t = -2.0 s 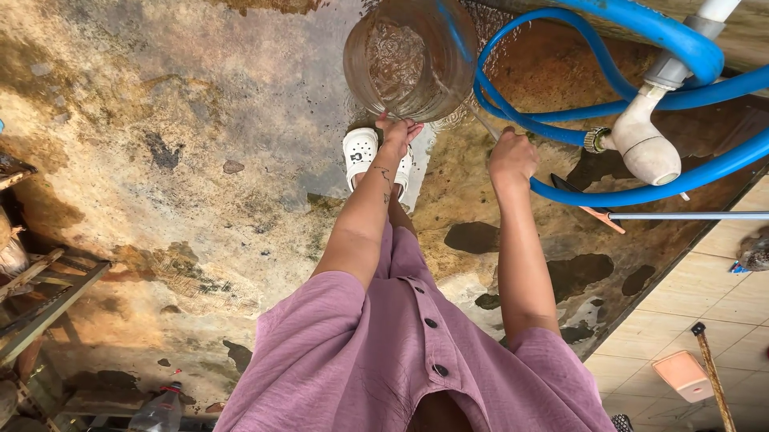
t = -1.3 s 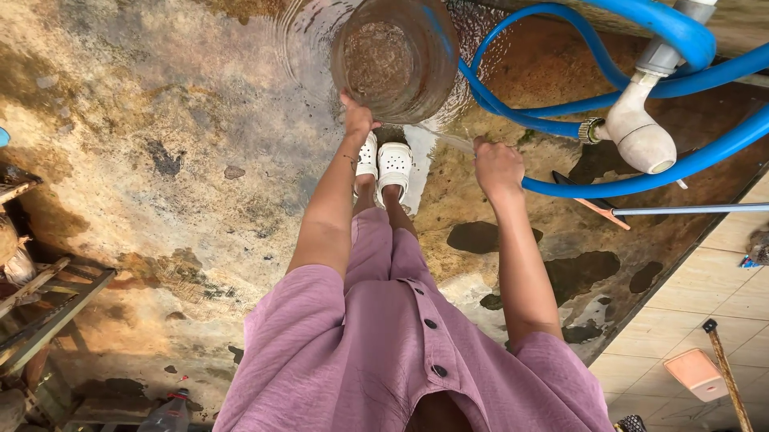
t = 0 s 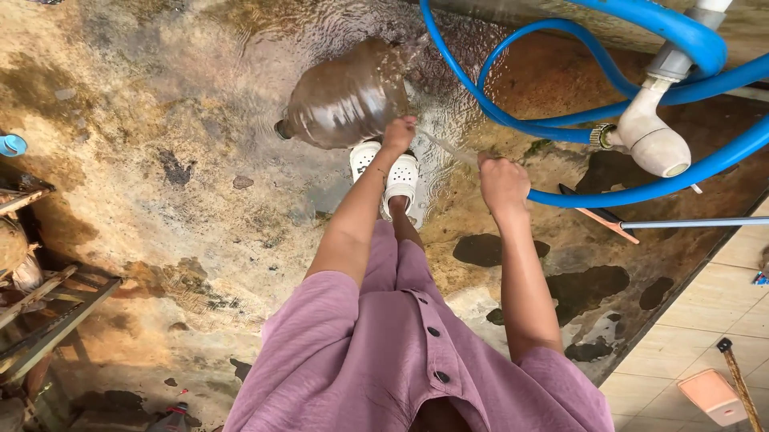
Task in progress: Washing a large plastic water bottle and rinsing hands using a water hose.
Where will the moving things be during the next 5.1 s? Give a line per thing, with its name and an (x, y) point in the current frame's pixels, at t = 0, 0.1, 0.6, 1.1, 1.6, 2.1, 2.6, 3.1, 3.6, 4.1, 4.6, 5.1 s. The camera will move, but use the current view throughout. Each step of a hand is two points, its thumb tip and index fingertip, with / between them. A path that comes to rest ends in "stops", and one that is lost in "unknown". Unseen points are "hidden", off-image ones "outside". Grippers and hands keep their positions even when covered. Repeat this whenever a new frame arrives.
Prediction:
blue water hose: (643, 193) (644, 186) (625, 177) (625, 190) (663, 177) (675, 154) (626, 130) (603, 123) (601, 115) (623, 102) (641, 82) (644, 51)
left hand: (415, 124)/(419, 118) (426, 134)/(433, 130) (432, 131)/(439, 130) (408, 134)/(413, 125) (382, 155)/(387, 146) (297, 217)/(299, 207) (259, 229)/(262, 216) (262, 222)/(263, 207) (267, 216)/(268, 201) (244, 195)/(244, 178) (244, 183)/(246, 168) (240, 182)/(241, 168)
right hand: (482, 170)/(486, 164) (477, 169)/(481, 165) (457, 168)/(462, 160) (451, 186)/(452, 176) (460, 185)/(469, 177) (467, 166)/(474, 155) (437, 156)/(440, 146) (420, 155)/(424, 147) (420, 146)/(424, 140) (437, 120)/(440, 112) (445, 102)/(448, 99) (466, 93)/(467, 85)

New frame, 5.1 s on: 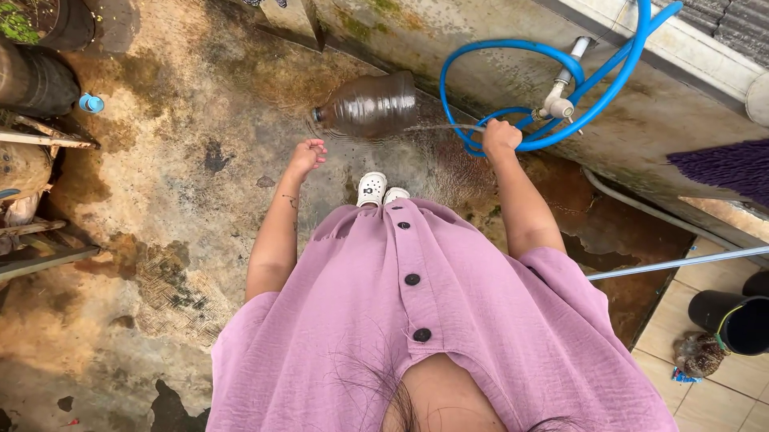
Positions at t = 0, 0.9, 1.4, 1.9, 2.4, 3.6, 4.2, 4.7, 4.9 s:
blue water hose: (594, 112) (587, 110) (588, 112) (584, 107) (591, 117) (573, 113) (563, 172) (574, 243) (583, 255)
left hand: (325, 142)/(327, 138) (326, 139)/(329, 134) (328, 141)/(331, 137) (331, 141)/(334, 136) (335, 144)/(338, 140) (347, 143)/(350, 140) (373, 179)/(374, 177) (404, 201)/(408, 203) (409, 215)/(410, 223)
right hand: (492, 131)/(492, 130) (478, 132)/(485, 131) (481, 140)/(488, 140) (476, 124)/(477, 126) (505, 151)/(506, 151) (461, 135)/(464, 136) (451, 177)/(453, 178) (433, 234)/(440, 236) (455, 231)/(454, 225)

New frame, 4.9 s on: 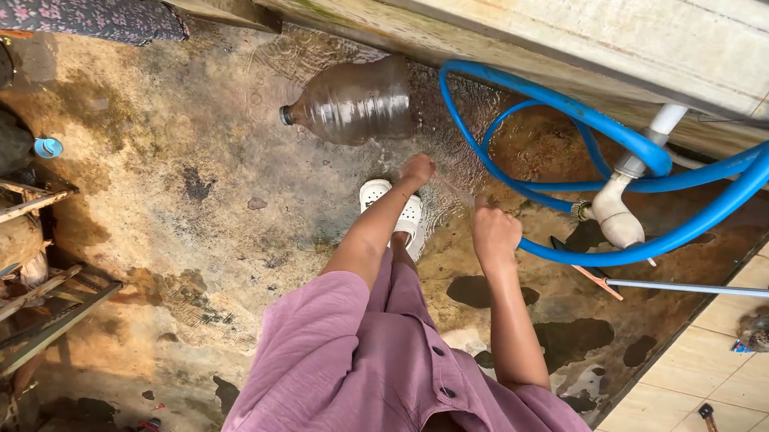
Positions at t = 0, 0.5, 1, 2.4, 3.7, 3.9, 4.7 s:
large clear plastic water bottle: (353, 102) (373, 68) (376, 57) (437, 123) (448, 135) (440, 137) (435, 127)
blue water hose: (649, 250) (637, 242) (631, 195) (631, 177) (635, 237) (634, 236) (638, 232)
left hand: (434, 164)/(437, 172) (407, 127)/(409, 110) (374, 102)/(402, 80) (382, 156)/(370, 138) (393, 156)/(386, 125) (387, 150)/(376, 132) (385, 153)/(370, 135)
right hand: (486, 212)/(485, 204) (500, 189)/(498, 180) (483, 173)/(481, 161) (501, 149)/(499, 143) (472, 218)/(476, 212) (470, 212)/(478, 207) (464, 214)/(473, 210)

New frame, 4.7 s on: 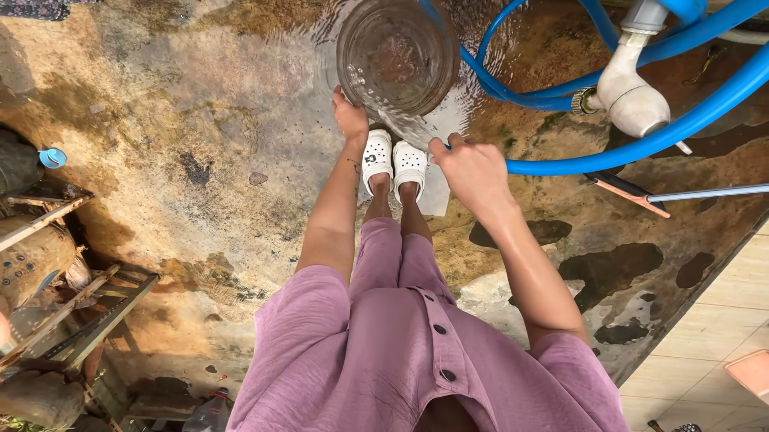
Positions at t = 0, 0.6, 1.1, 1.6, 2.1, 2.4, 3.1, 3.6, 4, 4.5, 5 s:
large clear plastic water bottle: (398, 56) (411, 96) stops
blue water hose: (643, 150) (641, 157) (648, 153) (669, 140) stops
left hand: (357, 100)/(336, 82) (410, 105)/(416, 109) (413, 130)/(419, 120) (465, 125)/(472, 126) (442, 132)/(450, 132) (449, 140)/(461, 137) (471, 177)/(482, 167) (517, 185)/(504, 187) (507, 201)/(503, 198) (582, 260)/(575, 255) (614, 278)/(609, 273)
right hand: (434, 160)/(444, 152) (451, 153)/(458, 144) (469, 148)/(470, 144) (444, 157)/(445, 150) (455, 141)/(448, 131) (459, 150)/(451, 139) (442, 146)/(452, 123) (494, 198)/(509, 186) (501, 241)/(509, 235) (496, 298)/(499, 292) (547, 325)/(550, 318)

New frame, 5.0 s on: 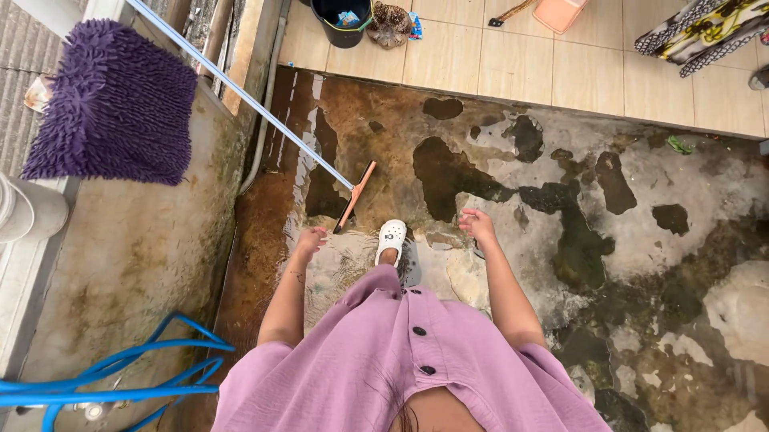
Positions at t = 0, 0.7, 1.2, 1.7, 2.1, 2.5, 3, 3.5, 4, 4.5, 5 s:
dirty cut-off plastic bottle base: (388, 25) (388, 25) (388, 25) (388, 25) (388, 25) outside outside outside outside (381, 115) (389, 178)
left hand: (331, 224)/(335, 224) (397, 99)/(396, 102) outside/(399, 1) outside outside outside/(385, 1) outside (380, 3)/(379, 7) (410, 55)/(407, 56) (474, 187)/(465, 187) (515, 247)/(506, 247)
right hand: (463, 216)/(461, 208) (500, 117)/(498, 115) (502, 0)/(498, 2) outside outside outside/(458, 0) (471, 2)/(468, 5) outside outside (422, 52)/(418, 60) (419, 132)/(420, 134)

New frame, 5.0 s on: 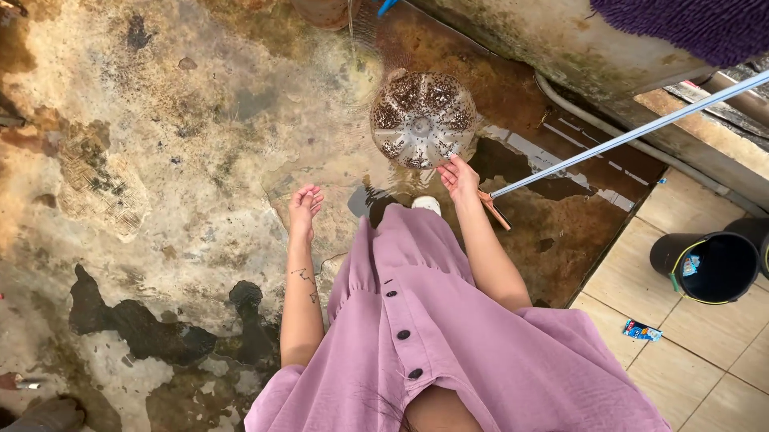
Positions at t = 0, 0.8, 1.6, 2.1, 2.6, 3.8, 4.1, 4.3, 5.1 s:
blue water hose: (387, 6) (387, 6) (387, 6) (387, 6) outside outside outside outside outside
dirty cut-off plastic bottle base: (422, 120) (443, 18) stops
left hand: (310, 188)/(313, 181) (327, 157)/(330, 153) (299, 115)/(303, 114) (278, 74)/(284, 72) (257, 83)/(262, 83) (297, 48)/(301, 47) (297, 47)/(301, 46) (297, 47)/(301, 46) (304, 32)/(308, 31)
right hand: (453, 153)/(450, 156) (457, 71)/(455, 81) (475, 73)/(476, 74) outside outside outside outside outside outside

